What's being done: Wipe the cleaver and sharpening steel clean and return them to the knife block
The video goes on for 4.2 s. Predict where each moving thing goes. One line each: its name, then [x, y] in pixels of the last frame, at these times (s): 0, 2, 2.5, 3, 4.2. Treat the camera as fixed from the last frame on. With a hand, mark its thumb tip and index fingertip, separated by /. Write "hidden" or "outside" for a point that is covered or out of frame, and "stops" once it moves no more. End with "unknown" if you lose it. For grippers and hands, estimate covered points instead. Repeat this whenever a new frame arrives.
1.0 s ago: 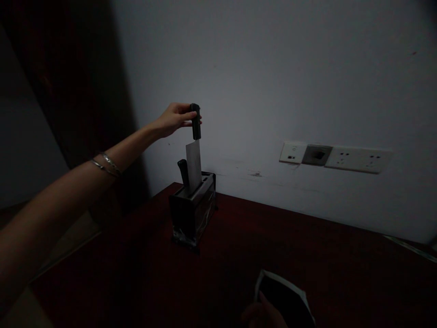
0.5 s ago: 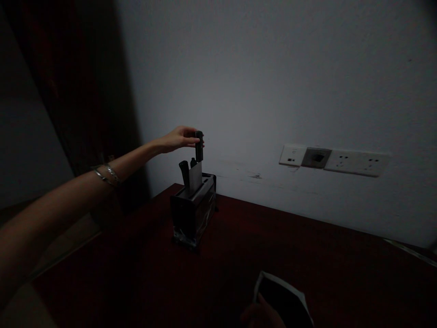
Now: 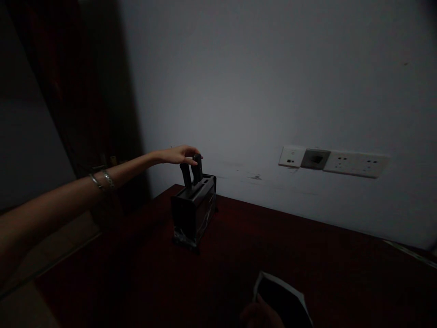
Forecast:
black-handled sharpening steel: hidden [194, 168] [195, 160] [195, 121] [324, 257]
black and white cleaning cloth: [282, 301] hidden hidden [286, 307] outside
left hand: [197, 164]/[203, 159] [193, 167]/[200, 165] [195, 137]/[202, 133] [198, 77]/[201, 75] [295, 234]/[308, 219]

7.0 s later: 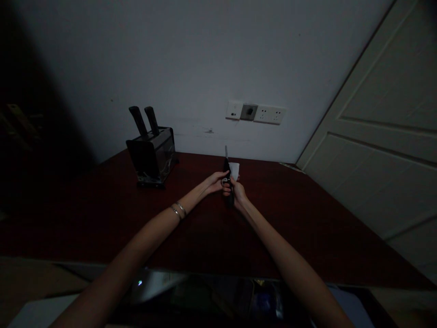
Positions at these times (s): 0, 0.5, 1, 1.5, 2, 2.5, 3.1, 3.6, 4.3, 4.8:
black-handled sharpening steel: [227, 173] [227, 174] [227, 175] [217, 178] [229, 169] [226, 169] [227, 171] [223, 173] [226, 167] [223, 164]
black and white cleaning cloth: [231, 172] [230, 171] [227, 157] [211, 146] [225, 170] [228, 169] [227, 159] [218, 142] [210, 164] [213, 166]
left hand: [228, 173]/[231, 176] [232, 172]/[229, 177] [230, 154]/[230, 156] [214, 142]/[215, 144] [222, 175]/[224, 173] [230, 175]/[229, 174] [230, 160]/[229, 161] [220, 142]/[220, 142] [210, 165]/[213, 164] [215, 167]/[218, 166]
right hand: [230, 177]/[228, 180] [229, 177]/[226, 183] [228, 177]/[224, 184] [220, 180]/[217, 189] [229, 171]/[226, 180] [228, 172]/[226, 181] [228, 172]/[225, 182] [224, 174]/[221, 184] [223, 175]/[227, 181] [229, 171]/[224, 183]

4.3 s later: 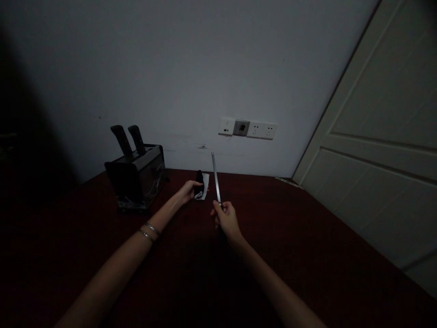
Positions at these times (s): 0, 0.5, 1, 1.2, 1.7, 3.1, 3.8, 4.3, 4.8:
black and white cleaning cloth: [201, 185] [204, 187] [217, 192] [218, 192] [220, 186] [220, 193] [214, 159] [206, 171] [218, 189]
left hand: [202, 185]/[205, 184] [206, 189]/[209, 187] [217, 200]/[221, 195] [222, 198]/[222, 195] [223, 187]/[222, 186] [225, 197]/[224, 197] [217, 161]/[217, 161] [208, 169]/[208, 170] [223, 197]/[225, 194]

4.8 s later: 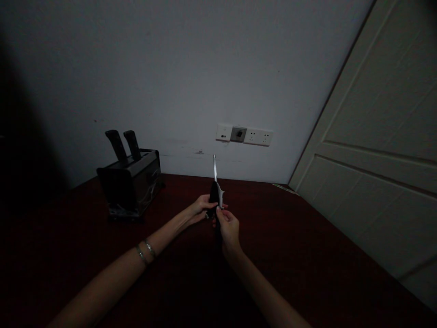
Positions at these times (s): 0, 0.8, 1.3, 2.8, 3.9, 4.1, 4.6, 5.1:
black-handled sharpening steel: [217, 195] [210, 201] [215, 191] [233, 177] [217, 178] [215, 179] [209, 181] [211, 179]
black and white cleaning cloth: [215, 197] [204, 156] [203, 181] [204, 190] [211, 196] [210, 196] [207, 194] [211, 192]
left hand: [220, 205]/[223, 201] [208, 156]/[209, 155] [204, 182]/[206, 181] [207, 193]/[208, 190] [218, 197]/[218, 196] [218, 199]/[217, 198] [209, 193]/[211, 196] [215, 198]/[215, 199]
right hand: [217, 206]/[218, 212] [212, 209]/[208, 221] [218, 206]/[214, 213] [220, 204]/[225, 199] [215, 209]/[218, 205] [213, 211]/[216, 206] [213, 210]/[210, 202] [216, 210]/[213, 201]

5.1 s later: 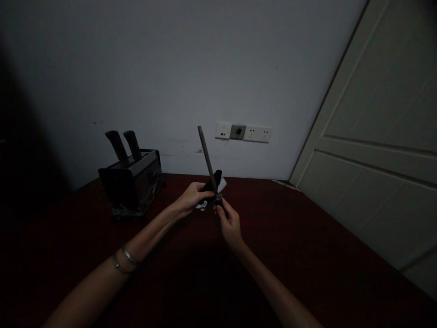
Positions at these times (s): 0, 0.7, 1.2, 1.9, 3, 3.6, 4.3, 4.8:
left hand: [216, 195]/[216, 196] [215, 193]/[218, 198] [217, 200]/[221, 197] [212, 199]/[214, 199] [211, 189]/[218, 188] [216, 198]/[218, 195] [207, 187]/[209, 187] [213, 193]/[218, 190]
right hand: [218, 207]/[214, 198] [223, 206]/[214, 210] [223, 206]/[219, 211] [222, 208]/[213, 216] [219, 202]/[217, 210] [220, 207]/[215, 216] [216, 208]/[214, 211] [219, 203]/[217, 204]

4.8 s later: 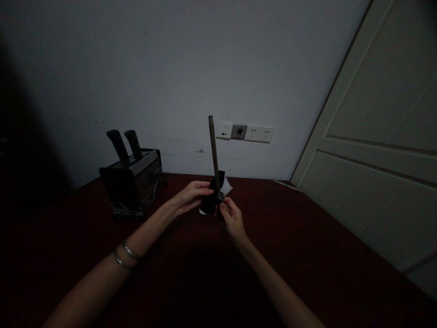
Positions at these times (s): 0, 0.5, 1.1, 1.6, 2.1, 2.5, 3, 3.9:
black-handled sharpening steel: [216, 173] [211, 178] [218, 179] [212, 178] [198, 161] [181, 141] [136, 88] [120, 87]
black and white cleaning cloth: [215, 193] [212, 197] [210, 193] [198, 232] [195, 224] stops
left hand: [214, 193]/[220, 190] [214, 196]/[219, 191] [212, 190]/[215, 189] [208, 229]/[211, 228] [182, 204]/[188, 202] [172, 221]/[191, 226] [134, 65]/[144, 41] [110, 19]/[104, 15]
right hand: [220, 203]/[218, 204] [219, 206]/[216, 215] [223, 202]/[216, 208] [216, 206]/[210, 210] [201, 188]/[197, 194] [176, 165]/[171, 177] [173, 172]/[161, 190] unknown

